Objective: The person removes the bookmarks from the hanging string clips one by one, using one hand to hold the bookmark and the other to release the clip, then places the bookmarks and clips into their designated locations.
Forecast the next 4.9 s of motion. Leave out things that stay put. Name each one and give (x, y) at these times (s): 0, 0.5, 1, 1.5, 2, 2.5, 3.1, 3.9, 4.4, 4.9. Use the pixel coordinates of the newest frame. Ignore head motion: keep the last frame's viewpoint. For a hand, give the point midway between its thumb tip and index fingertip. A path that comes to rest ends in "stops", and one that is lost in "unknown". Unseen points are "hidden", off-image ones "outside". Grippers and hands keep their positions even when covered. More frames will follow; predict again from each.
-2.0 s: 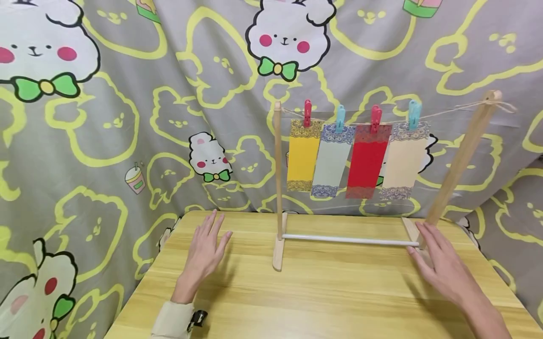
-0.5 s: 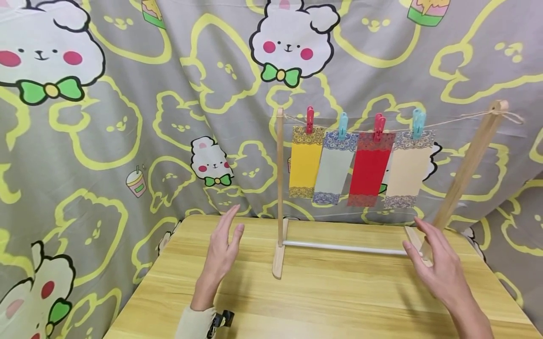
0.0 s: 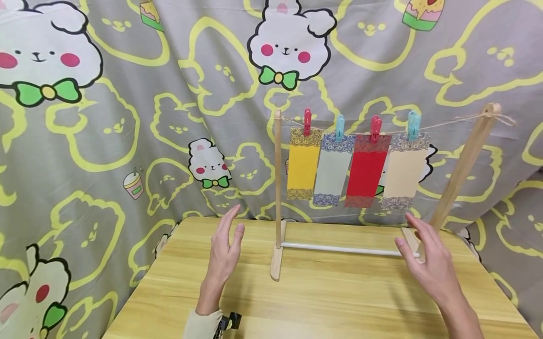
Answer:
left hand: (242, 217) (248, 214) (256, 209) (262, 208) (269, 205) (274, 205) (279, 200) (284, 193) (286, 188) (293, 187)
right hand: (405, 227) (397, 226) (392, 221) (382, 217) (375, 213) (369, 212) (358, 207) (347, 199) (337, 191) (333, 185)

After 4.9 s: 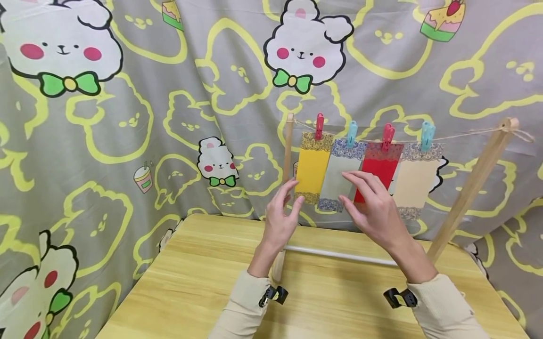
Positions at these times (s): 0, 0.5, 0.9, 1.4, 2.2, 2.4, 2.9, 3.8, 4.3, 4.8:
left hand: (302, 189) (307, 192) (306, 196) (301, 197) (293, 198) stops
right hand: (342, 190) (340, 182) (337, 178) (335, 169) (329, 137) (327, 130) (323, 117) stops

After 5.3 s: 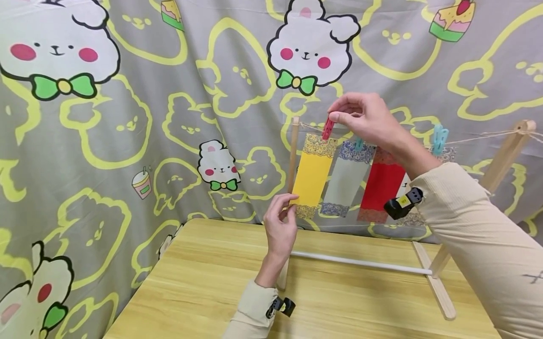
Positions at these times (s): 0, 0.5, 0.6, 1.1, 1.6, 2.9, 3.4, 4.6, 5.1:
yellow bookmark with patterned ends: (312, 178) (311, 182) (311, 182) (305, 186) (302, 187) (298, 184) (295, 186) (286, 191) (280, 197)
red plastic clothespin: (328, 127) (331, 119) (330, 119) (331, 120) (339, 117) (387, 147) (398, 158) (417, 184) (423, 197)
left hand: (298, 202) (297, 205) (297, 205) (291, 210) (289, 211) (282, 210) (280, 211) (271, 217) (267, 223)
right hand: (330, 114) (334, 104) (335, 103) (334, 105) (343, 107) (395, 141) (406, 153) (430, 182) (437, 196)

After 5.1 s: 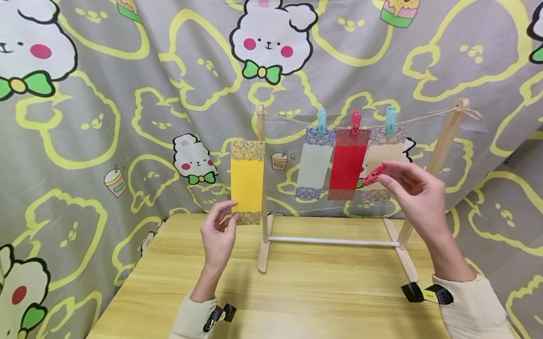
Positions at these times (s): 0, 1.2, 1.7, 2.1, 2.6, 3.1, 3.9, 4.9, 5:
yellow bookmark with patterned ends: (247, 185) (228, 192) (226, 193) (227, 196) (227, 197) (230, 200) (231, 202) (234, 207) (235, 207)
red plastic clothespin: (374, 175) (396, 203) (407, 210) (410, 213) (408, 216) (406, 219) (404, 221) (399, 227) (399, 228)
left hand: (238, 210) (222, 219) (219, 219) (219, 220) (220, 220) (222, 222) (223, 223) (225, 228) (226, 228)
right hand: (386, 174) (412, 203) (424, 210) (426, 213) (423, 214) (419, 216) (415, 217) (408, 222) (407, 223)

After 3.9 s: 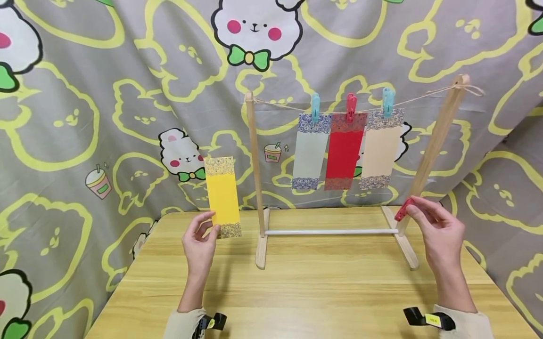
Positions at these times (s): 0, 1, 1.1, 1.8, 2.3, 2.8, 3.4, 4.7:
yellow bookmark with patterned ends: (223, 199) (227, 203) (228, 204) (229, 206) (231, 209) (232, 212) (236, 219) (241, 230)
red plastic clothespin: (404, 209) (398, 215) (398, 216) (395, 221) (394, 225) (392, 231) (390, 239) (386, 250)
left hand: (215, 221) (219, 225) (220, 225) (221, 227) (223, 229) (224, 232) (226, 237) (231, 244)
right hand: (415, 205) (407, 210) (406, 210) (403, 215) (400, 219) (396, 224) (394, 229) (387, 240)

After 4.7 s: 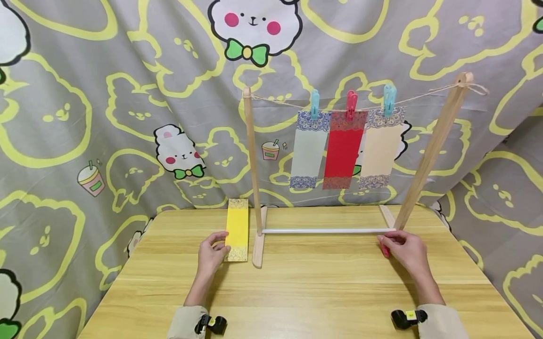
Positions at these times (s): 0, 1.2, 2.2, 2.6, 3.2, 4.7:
left hand: (228, 243) (230, 250) (230, 249) (228, 242) (228, 234) (230, 226)
right hand: (385, 239) (378, 246) (378, 243) (383, 233) (385, 223) (382, 214)

